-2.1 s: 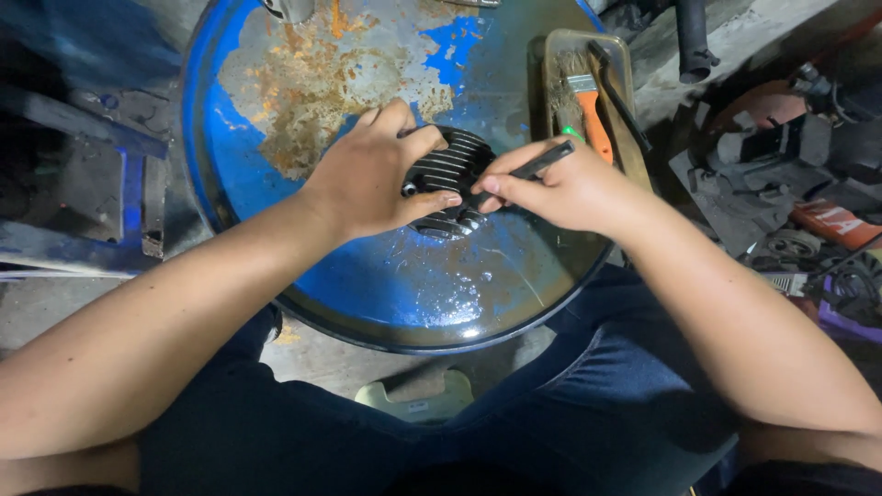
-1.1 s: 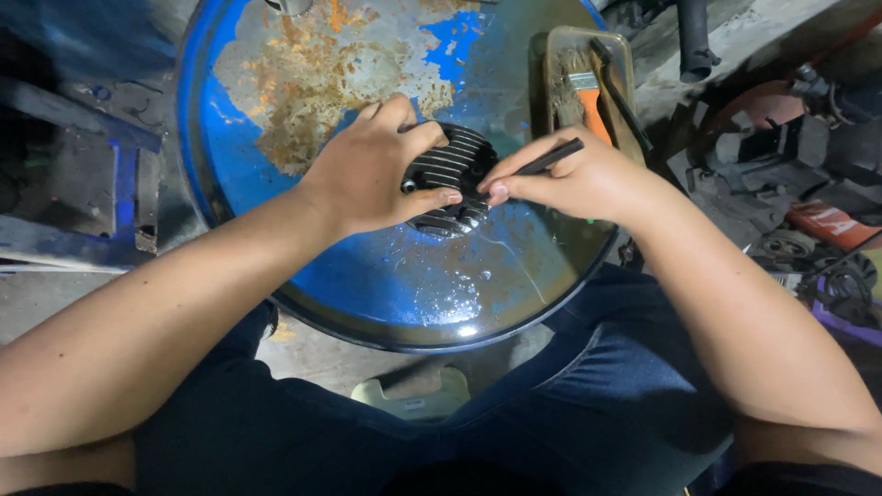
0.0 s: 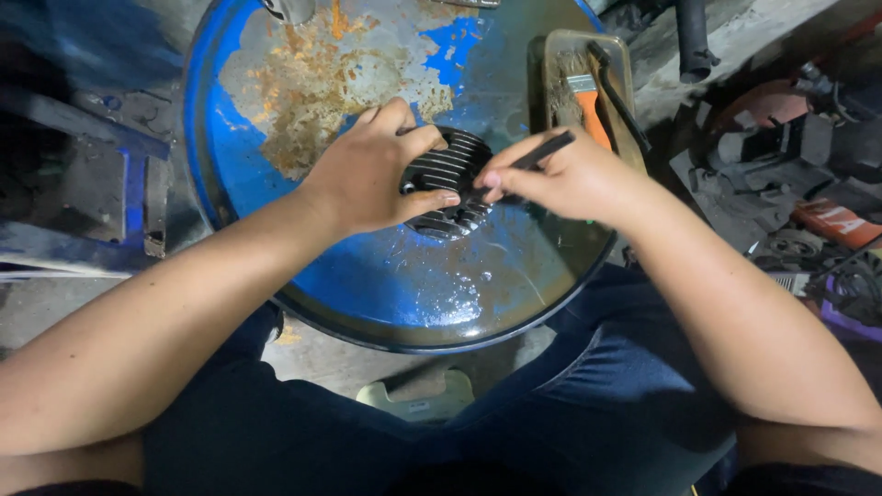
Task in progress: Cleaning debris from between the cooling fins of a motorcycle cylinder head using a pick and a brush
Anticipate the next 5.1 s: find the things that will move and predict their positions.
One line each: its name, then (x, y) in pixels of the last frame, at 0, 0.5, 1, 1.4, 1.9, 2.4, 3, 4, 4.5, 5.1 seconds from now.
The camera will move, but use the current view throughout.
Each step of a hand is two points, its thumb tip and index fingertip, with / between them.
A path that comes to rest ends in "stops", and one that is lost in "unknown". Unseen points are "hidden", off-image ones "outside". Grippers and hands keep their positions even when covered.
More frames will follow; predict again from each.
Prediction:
black flat pick tool: (518, 167) (530, 160) (536, 165) (532, 156) (517, 166) (534, 150) (515, 157) (505, 164) (504, 147) (534, 127)
right hand: (487, 173)/(480, 177) (487, 173)/(480, 178) (483, 181)/(476, 186) (490, 165)/(484, 168) (484, 179)/(478, 188) (506, 156)/(500, 166) (487, 166)/(479, 180) (488, 179)/(481, 193) (490, 149)/(485, 169) (523, 125)/(515, 139)

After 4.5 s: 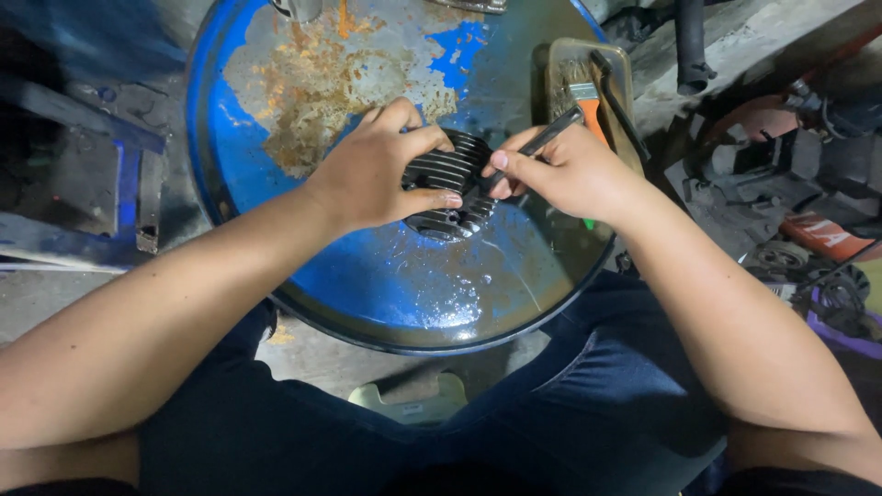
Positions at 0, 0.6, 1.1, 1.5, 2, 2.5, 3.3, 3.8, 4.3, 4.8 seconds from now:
black flat pick tool: (525, 152) (559, 128) (679, 68) (685, 78) (666, 94) (640, 103) stops
green-handled paintbrush: (588, 222) (588, 222) (588, 222) (588, 222) (588, 222) (588, 222) (640, 97) (697, 67) (735, 55) (735, 56)
right hand: (496, 154)/(490, 174) (529, 132)/(521, 145) (652, 76)/(651, 88) (619, 105)/(605, 86) (613, 141)/(603, 119) (595, 201)/(589, 155) (623, 94)/(619, 110) (700, 57)/(682, 63) (734, 55)/(728, 53) (736, 53)/(729, 54)

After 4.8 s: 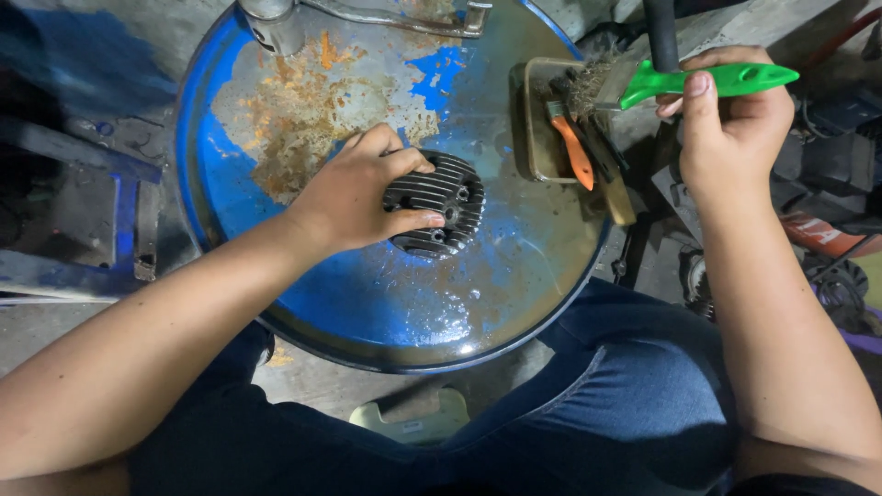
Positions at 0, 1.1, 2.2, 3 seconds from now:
green-handled paintbrush: (675, 84) (506, 175) (503, 200) (507, 183)
right hand: (696, 70)/(692, 71) (510, 154)/(510, 167) (487, 196)/(510, 200) (504, 157)/(507, 180)

